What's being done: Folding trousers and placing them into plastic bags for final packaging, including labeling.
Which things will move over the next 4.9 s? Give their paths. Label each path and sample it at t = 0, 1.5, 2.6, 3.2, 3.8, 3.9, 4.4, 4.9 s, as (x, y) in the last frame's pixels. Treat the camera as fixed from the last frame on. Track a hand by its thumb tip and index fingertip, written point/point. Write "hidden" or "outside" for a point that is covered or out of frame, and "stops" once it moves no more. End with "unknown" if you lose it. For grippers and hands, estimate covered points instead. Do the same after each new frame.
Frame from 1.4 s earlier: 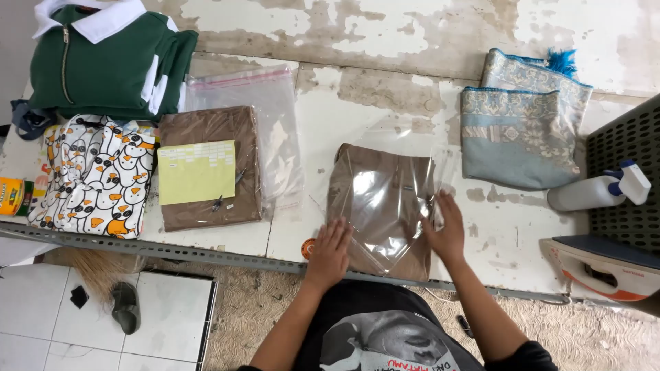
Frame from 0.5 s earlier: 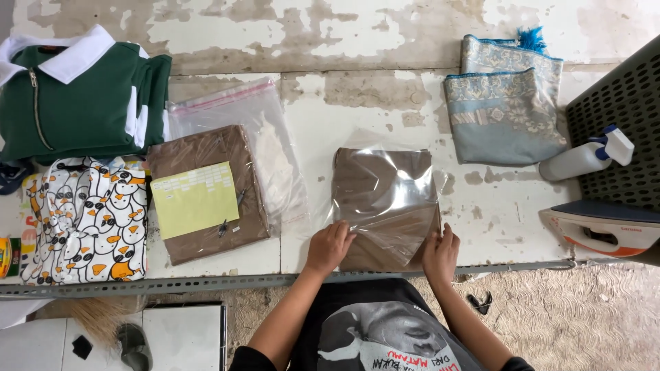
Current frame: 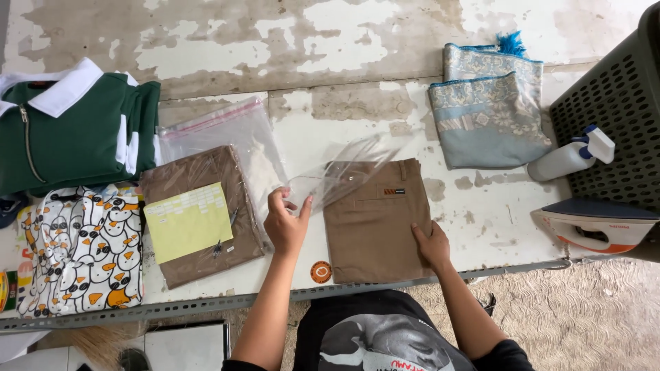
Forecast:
folded brown trousers: (377, 221) (430, 260) (430, 253) (437, 242) (443, 240) stops
clear plastic bag: (338, 177) (361, 169) (367, 177) (369, 181) (363, 186) stops
left hand: (309, 199)/(286, 193) (374, 200)/(373, 190) (380, 229)/(386, 202) (376, 237)/(371, 206) (374, 247)/(370, 227) (375, 247)/(370, 228) (374, 246)/(373, 229) (371, 253)/(364, 242)
right hand: (409, 224)/(425, 224) (418, 223)/(416, 220) (419, 207)/(424, 212) (436, 201)/(444, 201) (427, 215)/(438, 216) (410, 234)/(414, 222) (401, 221)/(407, 188) (403, 226)/(415, 193)

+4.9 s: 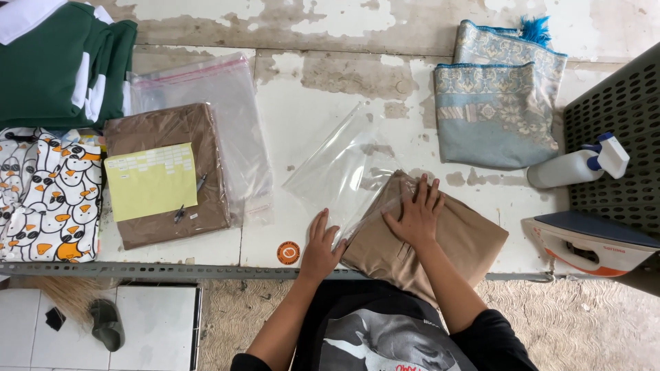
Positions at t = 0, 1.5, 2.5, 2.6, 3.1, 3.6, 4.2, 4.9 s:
folded brown trousers: (425, 235) (424, 239) (426, 234) (425, 233) (423, 230) (416, 224) (411, 222) (401, 220)
clear plastic bag: (345, 170) (345, 174) (345, 171) (345, 170) (349, 156) (347, 163) (346, 158) (344, 157)
left hand: (344, 238)/(339, 226) (335, 244)/(333, 241) (331, 239)/(332, 224) (330, 235)/(330, 221) (334, 217)/(329, 213) (333, 222)/(333, 217) (334, 224)/(337, 217) (339, 245)/(325, 222)
right hand: (383, 214)/(402, 181) (368, 256)/(362, 246) (388, 268)/(361, 249) (386, 264)/(361, 247) (385, 257)/(367, 237) (375, 248)/(356, 226) (371, 241)/(353, 216) (368, 245)/(369, 219)

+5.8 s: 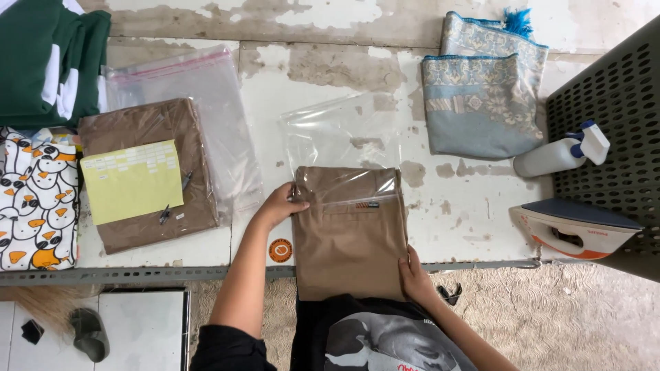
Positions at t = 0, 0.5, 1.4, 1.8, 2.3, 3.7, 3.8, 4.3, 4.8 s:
folded brown trousers: (351, 234) (344, 227) (347, 234) (351, 225) (351, 225) (342, 220) (343, 219) (342, 223) (345, 229)
clear plastic bag: (343, 153) (328, 144) (340, 187) (344, 178) (345, 199) (337, 183) (337, 182) (339, 202) (344, 225)
left hand: (313, 207)/(300, 187) (307, 172)/(298, 173) (320, 253)/(312, 240) (320, 227)/(318, 227) (323, 259)/(316, 248) (296, 207)/(285, 210) (306, 203)/(288, 204) (308, 230)/(303, 218) (309, 260)/(303, 247)
right hand: (402, 258)/(408, 248) (376, 166)/(381, 165) (390, 237)/(387, 227) (390, 203)/(387, 204) (399, 237)/(394, 237) (383, 209)/(398, 199) (374, 202)/(388, 192) (380, 223)/(382, 210) (391, 256)/(387, 249)

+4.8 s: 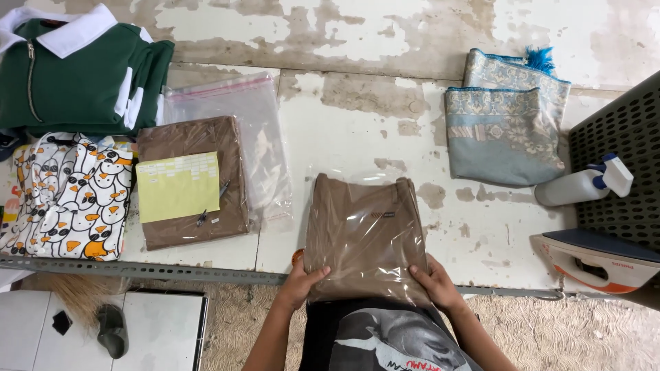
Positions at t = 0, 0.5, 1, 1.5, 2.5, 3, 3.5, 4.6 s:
folded brown trousers: (366, 241) (368, 236) (367, 222) (369, 212) (371, 205) (370, 195) (370, 202) (375, 205)
clear plastic bag: (365, 237) (368, 228) (366, 217) (369, 213) (371, 211) (370, 202) (370, 208) (375, 211)
left hand: (330, 268)/(324, 256) (337, 300)/(328, 262) (335, 281)/(313, 256) (332, 271)/(313, 250) (328, 261)/(322, 278) (322, 259)/(317, 269) (326, 258)/(321, 250) (333, 267)/(321, 249)
right hand: (410, 270)/(406, 264) (402, 299)/(423, 247) (402, 283)/(425, 244) (419, 261)/(425, 255) (433, 272)/(429, 255) (427, 263)/(428, 250) (414, 266)/(420, 253) (441, 258)/(440, 255)

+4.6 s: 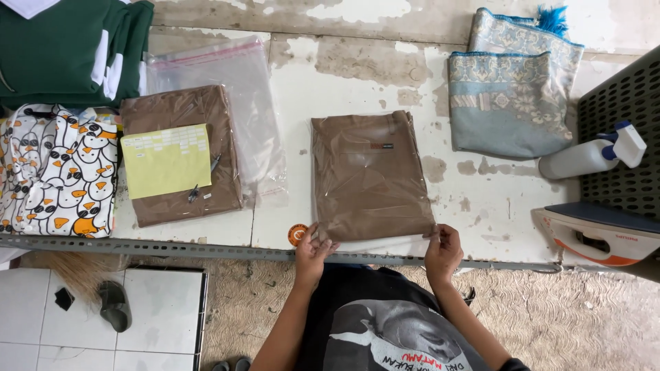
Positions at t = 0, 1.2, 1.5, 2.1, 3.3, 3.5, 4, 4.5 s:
folded brown trousers: (371, 177) (365, 195) (365, 198) (368, 195) (377, 152) (377, 169) (382, 142) (382, 146)
clear plastic bag: (371, 183) (365, 199) (365, 200) (368, 198) (377, 156) (377, 175) (381, 148) (382, 150)
left hand: (328, 241)/(316, 224) (321, 270)/(311, 248) (353, 187)/(345, 159) (352, 166)/(337, 138) (346, 214)/(337, 199) (341, 221)/(338, 219) (317, 220)/(319, 208) (329, 200)/(325, 190)
right hand: (438, 230)/(438, 227) (439, 250)/(448, 228) (380, 173)/(396, 147) (382, 161)/(395, 131) (422, 220)/(451, 184) (416, 231)/(430, 210) (402, 226)/(428, 187) (416, 213)/(434, 190)

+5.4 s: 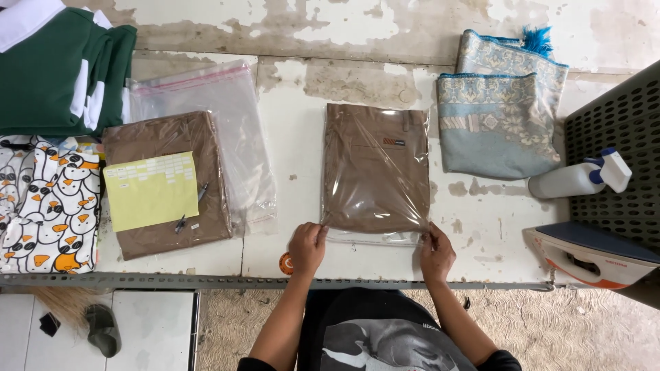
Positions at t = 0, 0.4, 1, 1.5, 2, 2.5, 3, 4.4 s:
folded brown trousers: (376, 169) (376, 174) (373, 191) (363, 212) (360, 210) (363, 207) (363, 213) (378, 189)
clear plastic bag: (376, 174) (376, 181) (372, 197) (363, 217) (360, 213) (362, 210) (363, 216) (381, 192)
left hand: (326, 227)/(322, 234) (326, 234)/(322, 244) (319, 254)/(314, 243) (333, 259)/(318, 232) (351, 250)/(341, 220) (351, 242)/(343, 214) (333, 258)/(317, 232) (317, 221)/(308, 206)
right hand: (430, 237)/(431, 229) (431, 239)/(433, 240) (427, 261)/(427, 264) (425, 219)/(435, 198) (395, 157)/(396, 140) (379, 235)/(389, 207) (383, 258)/(402, 226) (422, 251)/(431, 253)

